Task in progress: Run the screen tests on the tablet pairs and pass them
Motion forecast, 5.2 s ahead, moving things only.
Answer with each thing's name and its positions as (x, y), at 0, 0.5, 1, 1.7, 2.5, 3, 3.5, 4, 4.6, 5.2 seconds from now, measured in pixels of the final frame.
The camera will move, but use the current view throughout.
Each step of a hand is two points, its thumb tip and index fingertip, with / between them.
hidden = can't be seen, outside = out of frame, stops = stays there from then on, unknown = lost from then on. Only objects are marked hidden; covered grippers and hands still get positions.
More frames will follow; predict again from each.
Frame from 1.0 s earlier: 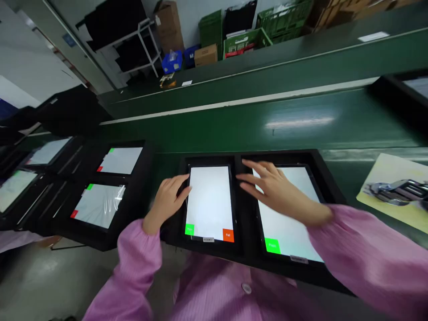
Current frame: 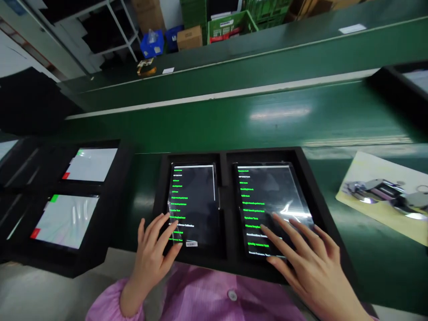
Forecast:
left hand: (174, 238)/(177, 223) (164, 186)/(166, 174) (183, 164)/(184, 165) (185, 164)/(187, 167) (182, 164)/(186, 166) (170, 192)/(173, 185) (160, 245)/(165, 233) (162, 248)/(169, 233) (174, 241)/(181, 227) (178, 175)/(181, 169)
right hand: (274, 251)/(265, 226) (267, 177)/(261, 166) (249, 167)/(253, 166) (250, 170)/(250, 166) (246, 160)/(254, 164) (272, 190)/(269, 187) (272, 260)/(261, 244) (282, 252)/(270, 241) (276, 256)/(269, 235) (259, 169)/(252, 164)

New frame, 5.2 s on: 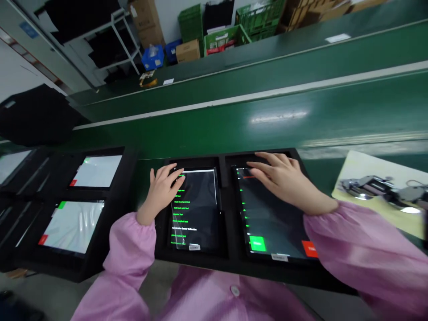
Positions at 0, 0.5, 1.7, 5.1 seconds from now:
left hand: (180, 179)/(182, 173) (174, 218)/(183, 207) (182, 180)/(182, 177) unknown
right hand: (256, 171)/(249, 166) (253, 170)/(248, 165) (248, 180)/(250, 176) outside

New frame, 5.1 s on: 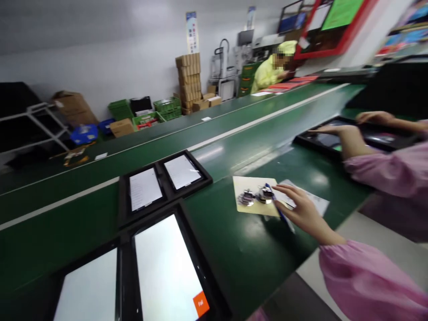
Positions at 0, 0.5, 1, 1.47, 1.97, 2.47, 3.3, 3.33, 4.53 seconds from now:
clear protective screen film: (169, 270) (169, 270) (169, 270) (169, 270) (198, 245) (183, 205) (187, 210) (188, 209) hidden
right hand: (277, 198)/(273, 188) (261, 199)/(262, 183) (267, 201)/(268, 190) (195, 224)/(193, 219) (185, 316)/outside (243, 240)/(240, 237) (217, 243)/(224, 242) (212, 252)/(220, 249) unknown

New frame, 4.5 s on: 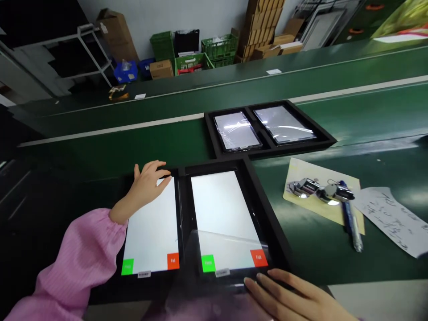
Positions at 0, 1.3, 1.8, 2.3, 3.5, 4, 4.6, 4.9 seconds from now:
clear protective screen film: (152, 226) hidden hidden (134, 224) (159, 165) (157, 178) (157, 227) (157, 227)

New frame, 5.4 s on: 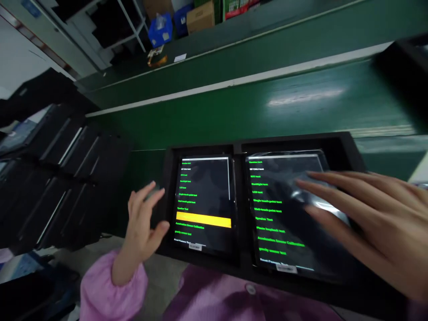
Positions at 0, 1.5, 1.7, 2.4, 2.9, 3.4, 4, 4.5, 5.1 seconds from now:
left hand: (165, 216)/(164, 190) (200, 154)/(203, 152) (202, 154)/(203, 154) (190, 186)/(193, 177) (178, 252)/(185, 236) (174, 228)/(177, 212) (201, 171)/(203, 171) (200, 172)/(202, 167) (184, 185)/(183, 170)

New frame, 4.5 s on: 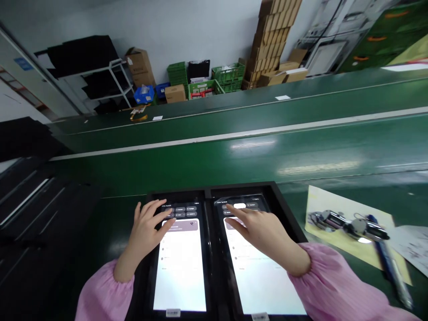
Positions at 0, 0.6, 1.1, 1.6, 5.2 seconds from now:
black foam tray with two tablets: (214, 259) (214, 259) (214, 259) (202, 184) (258, 159)
clear protective screen film: (257, 259) (257, 259) (257, 259) (231, 179) (278, 157)
clear protective screen film: (181, 259) (181, 259) (181, 259) (174, 183) (235, 160)
clear protective screen film: hidden hidden hidden (242, 236) (227, 203)
left hand: (170, 218)/(172, 212) (153, 233)/(153, 216) (139, 264)/(140, 234) (145, 204)/(137, 194) unknown
right hand: (229, 216)/(227, 207) (263, 232)/(254, 212) unknown

